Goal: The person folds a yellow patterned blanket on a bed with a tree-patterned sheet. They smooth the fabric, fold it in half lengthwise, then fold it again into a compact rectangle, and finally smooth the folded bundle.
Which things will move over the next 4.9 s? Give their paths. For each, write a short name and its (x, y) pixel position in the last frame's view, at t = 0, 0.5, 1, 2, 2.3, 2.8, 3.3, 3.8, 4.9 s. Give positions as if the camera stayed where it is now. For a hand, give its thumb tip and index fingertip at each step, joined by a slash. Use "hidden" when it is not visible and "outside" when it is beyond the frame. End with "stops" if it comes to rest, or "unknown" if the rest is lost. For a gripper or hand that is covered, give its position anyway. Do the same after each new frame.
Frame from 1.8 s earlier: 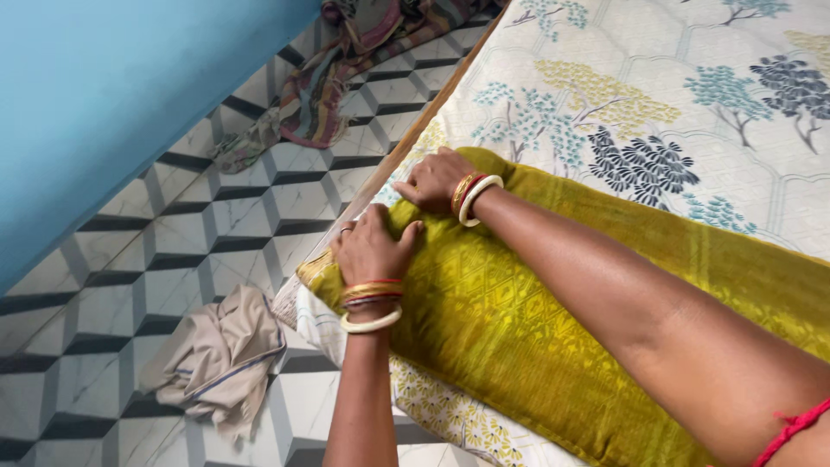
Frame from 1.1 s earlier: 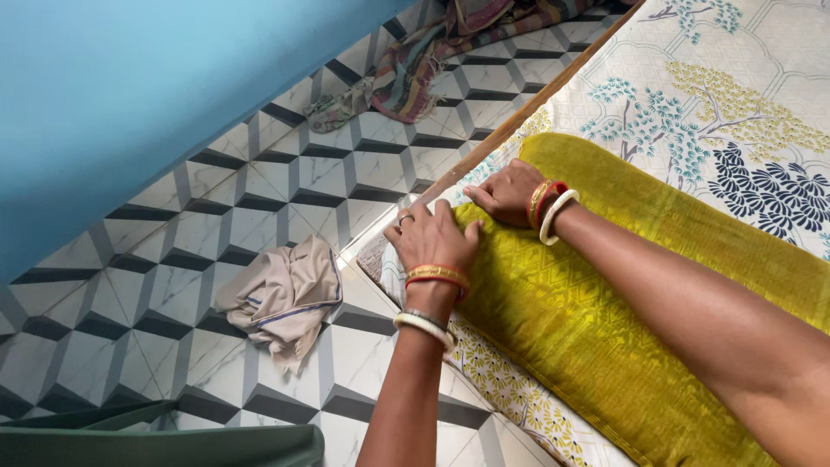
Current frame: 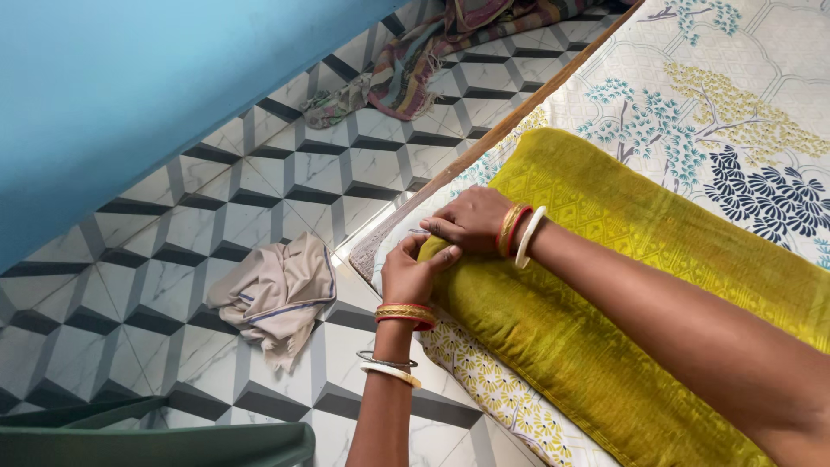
yellow patterned blanket: (700, 370) (723, 353) (774, 382) outside outside outside outside outside outside
left hand: (459, 250)/(435, 238) (440, 259)/(428, 246) (444, 259)/(421, 255) (584, 306)/(575, 308) (594, 318)/(588, 320) (687, 397)/(665, 383) outside outside outside
right hand: (429, 221)/(442, 226) (439, 277)/(427, 237) (473, 314)/(465, 263) (640, 410)/(623, 361) (684, 464)/(691, 408) outside/(747, 458) outside outside outside

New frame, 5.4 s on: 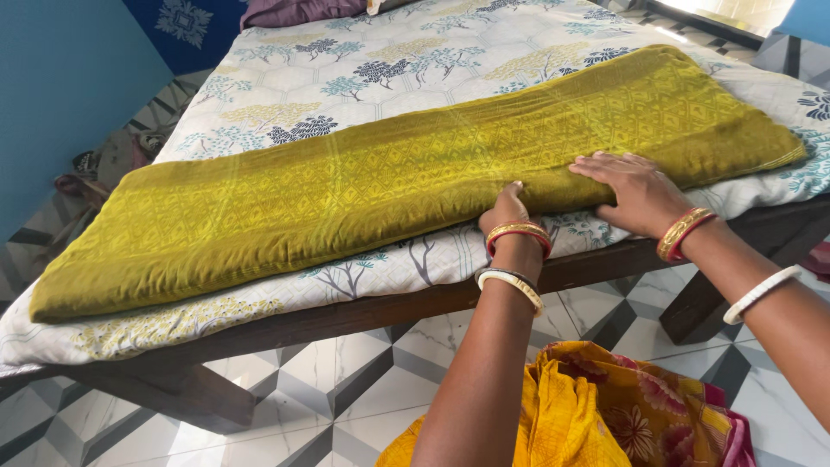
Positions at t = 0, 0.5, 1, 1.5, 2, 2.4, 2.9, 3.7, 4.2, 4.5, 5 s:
yellow patterned blanket: (447, 169) (441, 171) (435, 177) (444, 181) (434, 180) (430, 173) (436, 169) (405, 183) (378, 183) (369, 188) (369, 188)
left hand: (517, 178)/(517, 197) (536, 175)/(533, 189) (616, 165)/(605, 145) (570, 205)/(564, 163) (484, 232)/(453, 161) (446, 226)/(440, 166) (395, 230)/(389, 196) (333, 257)/(309, 218) (275, 267)/(268, 231) (253, 262)/(251, 235) (241, 266)/(242, 236)
right hand: (599, 210)/(573, 167) (640, 199)/(615, 149) (662, 190)/(621, 154) (602, 209)/(575, 167) (489, 222)/(467, 182) (472, 213)/(451, 191) (418, 222)/(405, 203) (342, 245)/(317, 210) (306, 244)/(286, 219) (282, 243)/(275, 228) (265, 247)/(251, 225)

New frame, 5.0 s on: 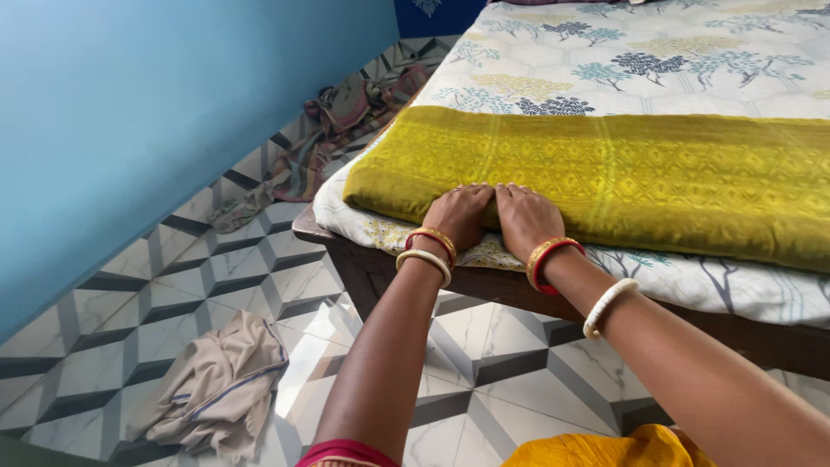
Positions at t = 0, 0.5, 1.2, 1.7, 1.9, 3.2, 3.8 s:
yellow patterned blanket: (655, 185) (696, 189) stops
left hand: (481, 219)/(490, 193) (601, 174)/(596, 148) (731, 133)/(696, 93) (774, 98)/(712, 27) (783, 99)/(712, 29) (493, 179)/(461, 161) (661, 168)/(641, 149)
right hand: (511, 209)/(504, 185) (609, 187)/(609, 146) (730, 151)/(776, 104) (751, 130)/(818, 66) (761, 131)/outside outside (696, 167)/(700, 148)

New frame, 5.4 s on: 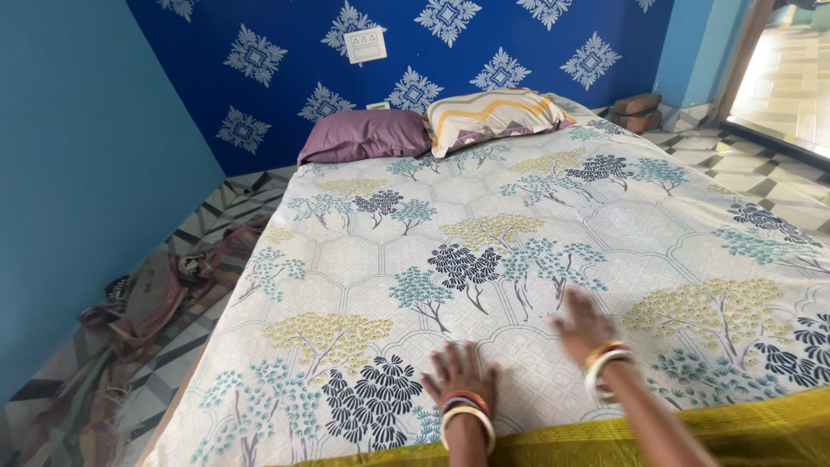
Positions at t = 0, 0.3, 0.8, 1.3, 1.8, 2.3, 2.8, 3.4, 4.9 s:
yellow patterned blanket: (584, 448) (584, 448) (584, 448) (584, 448) (584, 448) (584, 448) (584, 448) (584, 448) (521, 466)
left hand: (475, 397)/(461, 350) (489, 375)/(458, 349) (493, 357)/(454, 339) (464, 344)/(431, 338) (491, 340)/(472, 321) outside outside outside outside
right hand: (549, 315)/(570, 284) (540, 324)/(544, 299) (526, 306)/(544, 283) (552, 340)/(564, 309) (609, 360)/(609, 319) outside/(787, 443) outside outside outside

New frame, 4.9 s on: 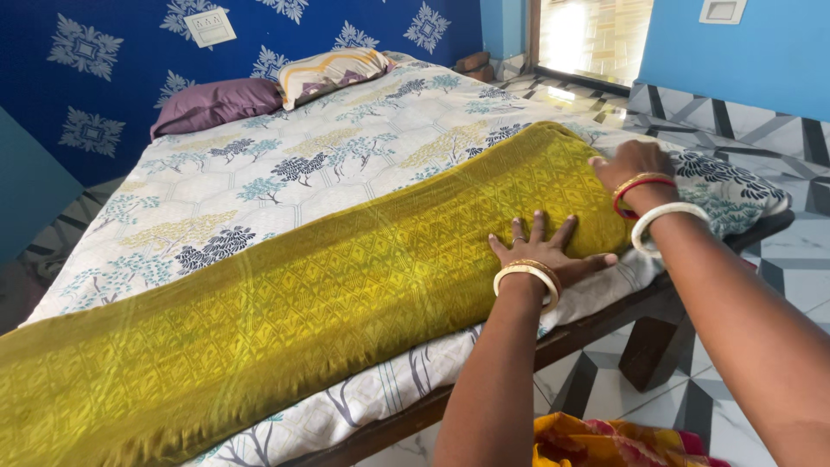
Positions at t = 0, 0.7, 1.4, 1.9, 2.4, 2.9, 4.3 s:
yellow patterned blanket: (350, 285) (354, 297) (355, 299) (351, 298) (364, 297) (391, 296) (337, 315)
left hand: (615, 264)/(572, 216) (592, 198)/(553, 173) (585, 191)/(542, 164) (544, 193)/(541, 176) (432, 187)/(415, 200) (391, 189)/(379, 214) (259, 253)/(263, 268)
right hand: (585, 167)/(617, 175) (546, 156)/(576, 150) (535, 145)/(553, 147) (495, 155)/(502, 161) (491, 146)/(515, 161) (428, 183)/(451, 197) (275, 242)/(290, 258)

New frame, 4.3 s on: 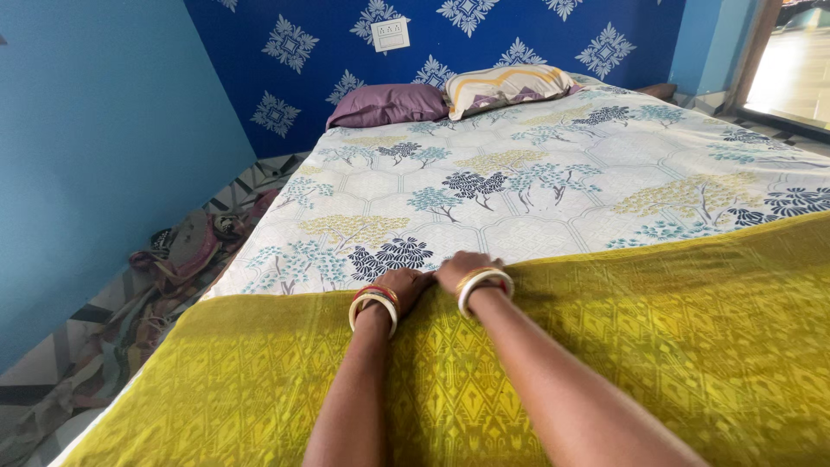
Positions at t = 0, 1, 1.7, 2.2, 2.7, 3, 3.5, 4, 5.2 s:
yellow patterned blanket: (506, 376) (481, 384) (464, 383) (451, 389) (445, 406) (478, 390) stops
left hand: (433, 276)/(427, 292) (353, 273)/(343, 287) (317, 291)/(307, 291) (273, 298)/(249, 308) (246, 313)/(212, 310) (210, 340)/(183, 360) (195, 409)/(146, 380) outside/(122, 453) outside
right hand: (452, 269)/(460, 289) (359, 288)/(375, 283) (311, 296)/(326, 286) (312, 298)/(327, 289) (259, 351)/(256, 320) (210, 371)/(218, 329) (207, 456)/(221, 397) outside outside

